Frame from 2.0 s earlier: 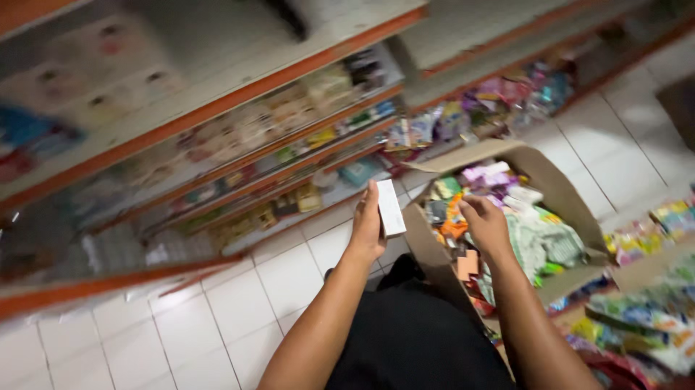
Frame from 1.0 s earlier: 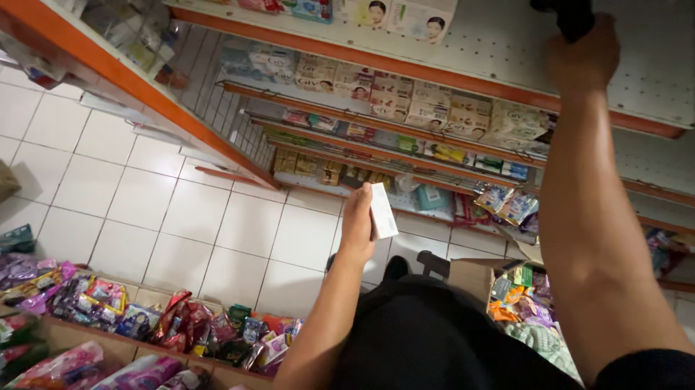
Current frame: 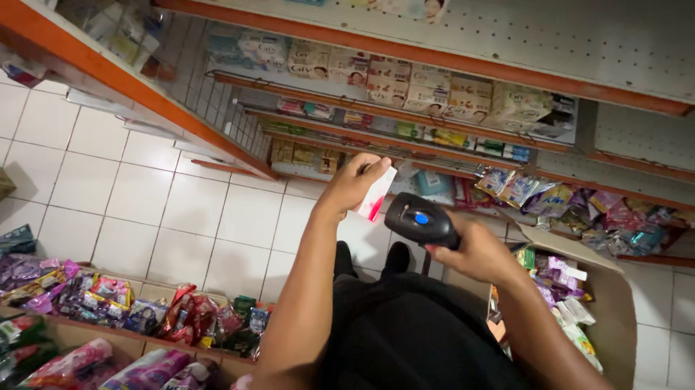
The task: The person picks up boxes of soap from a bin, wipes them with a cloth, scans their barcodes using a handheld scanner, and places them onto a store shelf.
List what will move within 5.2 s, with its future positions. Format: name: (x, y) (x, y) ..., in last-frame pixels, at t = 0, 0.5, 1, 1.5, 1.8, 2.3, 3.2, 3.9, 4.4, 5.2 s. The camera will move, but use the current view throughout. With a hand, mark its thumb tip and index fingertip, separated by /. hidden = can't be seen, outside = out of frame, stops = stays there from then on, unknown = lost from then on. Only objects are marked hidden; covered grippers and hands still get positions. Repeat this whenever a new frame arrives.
white soap box with red flower print: (376, 193) (378, 188) (412, 149) (429, 86) (428, 31) outside outside outside outside hidden
black handheld barcode scanner: (426, 225) (418, 224) (631, 20) outside outside outside (682, 104) stops
left hand: (385, 163)/(383, 170) (388, 161)/(388, 163) (396, 126)/(404, 126) (405, 68)/(410, 64) (411, 32)/(409, 13) outside outside outside (473, 141)/(475, 142) (500, 304)/(489, 298)
right hand: (432, 253)/(426, 223) (426, 253)/(424, 222) (617, 64)/(638, 40) outside outside outside outside outside (486, 158)/(486, 151) (554, 379)/(556, 381)

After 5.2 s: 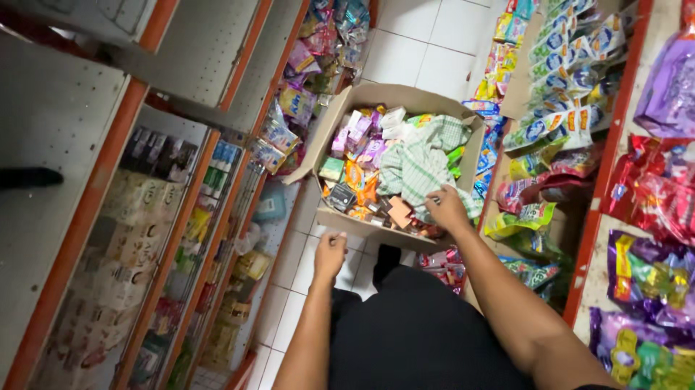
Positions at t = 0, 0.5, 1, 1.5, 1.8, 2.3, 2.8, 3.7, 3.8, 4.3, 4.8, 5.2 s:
green and white checked cloth: (424, 163) (424, 163) (448, 181) (443, 187) (436, 175) (399, 137) (394, 129) (404, 130) (390, 134) (397, 126) (389, 134) (389, 148)
purple Giv soap box: (369, 154) (369, 154) (369, 154) (368, 136) (369, 156) (383, 188) (387, 185) (395, 177) (380, 169) (394, 189) (392, 186) (381, 179)
left hand: (344, 236)/(341, 237) (363, 195)/(363, 207) (381, 130)/(371, 125) (382, 117)/(360, 110) (370, 122)/(377, 119) (381, 134)/(391, 125) (369, 120)/(389, 121) (366, 121)/(364, 100) (351, 111)/(355, 97) (369, 120)/(385, 110) (396, 148)/(387, 123) (364, 116)/(365, 103)
right hand: (425, 198)/(428, 192) (427, 206)/(437, 205) (478, 202)/(475, 190) (470, 212)/(459, 204) (471, 165)/(451, 165) (395, 116)/(404, 109) (382, 137)/(389, 108) (406, 116)/(386, 116) (393, 122)/(378, 119) (415, 96)/(396, 105) (389, 115)/(379, 114) (385, 122)/(376, 121)

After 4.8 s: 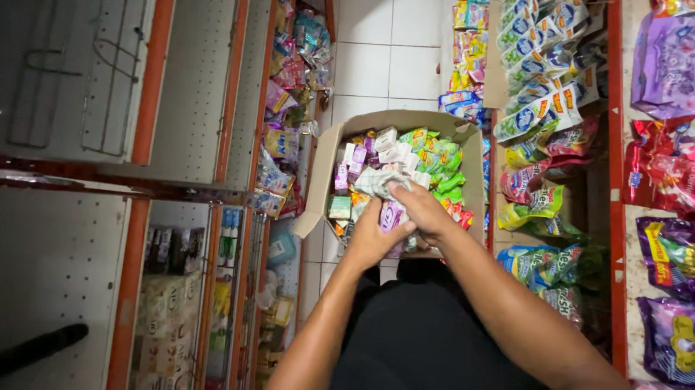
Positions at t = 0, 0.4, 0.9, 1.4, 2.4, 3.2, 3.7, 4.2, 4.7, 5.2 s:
green and white checked cloth: (386, 181) (388, 193) (377, 204) (400, 190) (414, 191) (417, 191) (417, 203) (406, 202) (414, 160) (370, 258)
purple Giv soap box: (391, 217) (380, 213) (352, 205) (367, 202) (378, 193) (382, 193) (382, 196) (385, 194) (398, 196) (347, 211)
left hand: (412, 225)/(394, 195) (374, 200)/(370, 181) (344, 189)/(352, 179) (344, 183)/(364, 176) (363, 174)/(392, 181) (367, 172)/(400, 171) (368, 172)/(401, 173) (366, 177)/(387, 166) (417, 214)/(393, 164) (327, 195)/(333, 190)
right hand: (394, 186)/(382, 183) (391, 191)/(379, 188) (389, 219)/(377, 188) (420, 167)/(401, 162) (409, 190)/(406, 160) (390, 224)/(404, 184) (388, 240)/(404, 192) (395, 211)/(400, 179) (424, 156)/(397, 158) (368, 224)/(356, 220)

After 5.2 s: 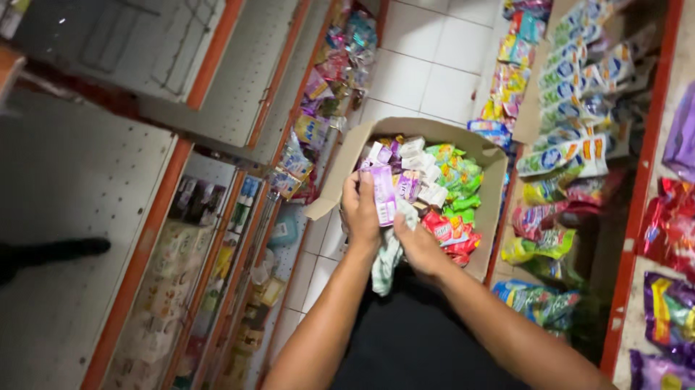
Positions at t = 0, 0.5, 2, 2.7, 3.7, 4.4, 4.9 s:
black handheld barcode scanner: (38, 253) (38, 253) outside outside outside outside outside
green and white checked cloth: (393, 247) (405, 215) (399, 198) stops
purple Giv soap box: (382, 195) (304, 226) (87, 367) (88, 356) (22, 384) outside outside
left hand: (366, 175)/(372, 173) (288, 241)/(287, 208) outside outside outside outside outside
right hand: (400, 212)/(387, 208) (433, 180)/(448, 162) (120, 353)/(117, 331) outside/(130, 383) outside outside outside

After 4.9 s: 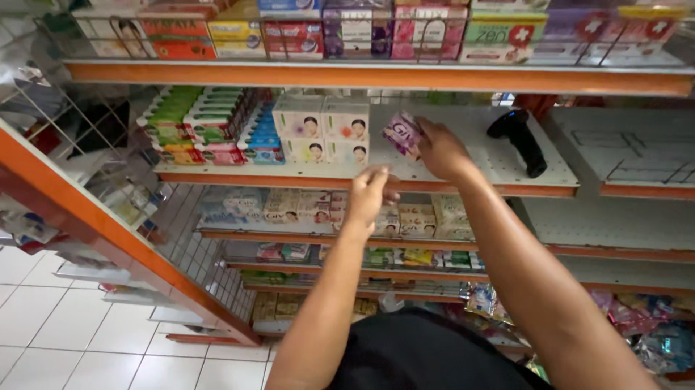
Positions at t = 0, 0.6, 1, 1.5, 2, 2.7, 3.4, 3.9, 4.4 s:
purple Giv soap box: (404, 134) (392, 148) (392, 134) (394, 133) (407, 148) hidden hidden hidden hidden
left hand: (384, 170)/(392, 170) (349, 174)/(360, 175) (356, 178)/(365, 183) (360, 192)/(369, 195) (456, 316)/(460, 320) outside outside outside outside
right hand: (421, 137)/(417, 115) (414, 146)/(399, 129) (412, 134)/(405, 122) (407, 134)/(425, 114) (466, 346)/(465, 348) outside outside outside outside

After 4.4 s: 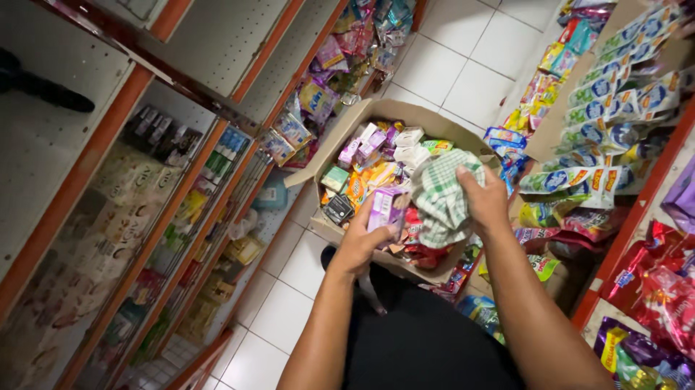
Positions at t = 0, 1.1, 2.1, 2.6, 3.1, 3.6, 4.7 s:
green and white checked cloth: (443, 197) (412, 226) (549, 366) outside (510, 349) (529, 324) outside
purple Giv soap box: (386, 211) (381, 223) (526, 341) (504, 371) (491, 324) (507, 318) outside
left hand: (392, 230)/(388, 191) (376, 201)/(398, 198) (553, 326)/(560, 340) (530, 357)/(528, 373) (500, 308)/(509, 314) (510, 300)/(520, 304) outside
right hand: (461, 169)/(458, 164) (436, 196)/(428, 187) outside/(572, 384) outside (520, 327)/(508, 329) (490, 289)/(484, 292) outside

